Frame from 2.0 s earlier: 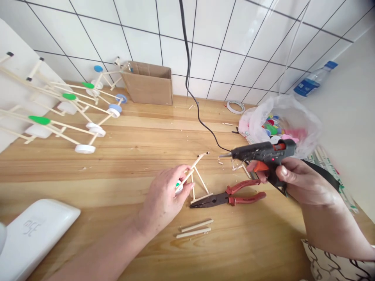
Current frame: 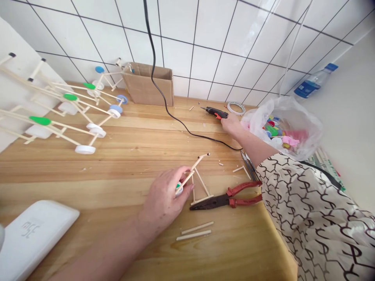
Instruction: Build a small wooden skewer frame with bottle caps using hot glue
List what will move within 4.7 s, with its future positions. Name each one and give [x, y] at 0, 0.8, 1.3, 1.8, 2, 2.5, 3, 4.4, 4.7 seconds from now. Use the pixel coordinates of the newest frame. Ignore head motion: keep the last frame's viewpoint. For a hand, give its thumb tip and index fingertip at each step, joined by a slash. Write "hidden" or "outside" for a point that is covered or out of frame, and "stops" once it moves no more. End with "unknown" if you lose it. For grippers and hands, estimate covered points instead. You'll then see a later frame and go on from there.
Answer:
right hand: [221, 122]/[221, 120] [234, 204]/[225, 188] [230, 202]/[224, 196] stops

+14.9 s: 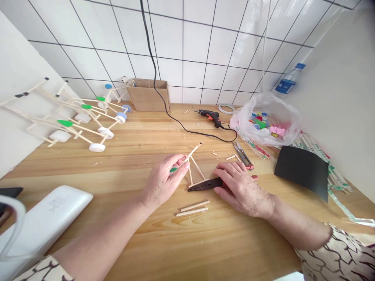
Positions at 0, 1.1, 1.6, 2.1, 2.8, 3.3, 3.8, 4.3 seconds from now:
right hand: [216, 188]/[213, 177] [226, 163]/[224, 166] [214, 163]/[199, 158] [215, 162]/[213, 167] [209, 166]/[203, 166] [212, 162]/[210, 168] stops

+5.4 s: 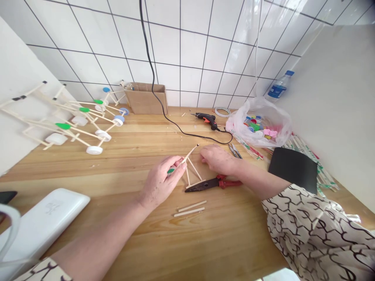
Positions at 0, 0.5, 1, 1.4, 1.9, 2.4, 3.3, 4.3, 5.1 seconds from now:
right hand: [205, 161]/[203, 163] [224, 149]/[225, 149] unknown

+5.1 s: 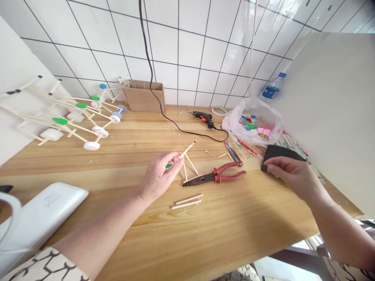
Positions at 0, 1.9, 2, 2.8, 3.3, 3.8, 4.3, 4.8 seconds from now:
right hand: [267, 167]/[266, 164] [278, 158]/[274, 155] [275, 159]/[268, 157] [304, 252]/[294, 256] [287, 236]/[274, 232] [212, 220]/[206, 227] [187, 215]/[186, 223] [189, 207]/[189, 217]

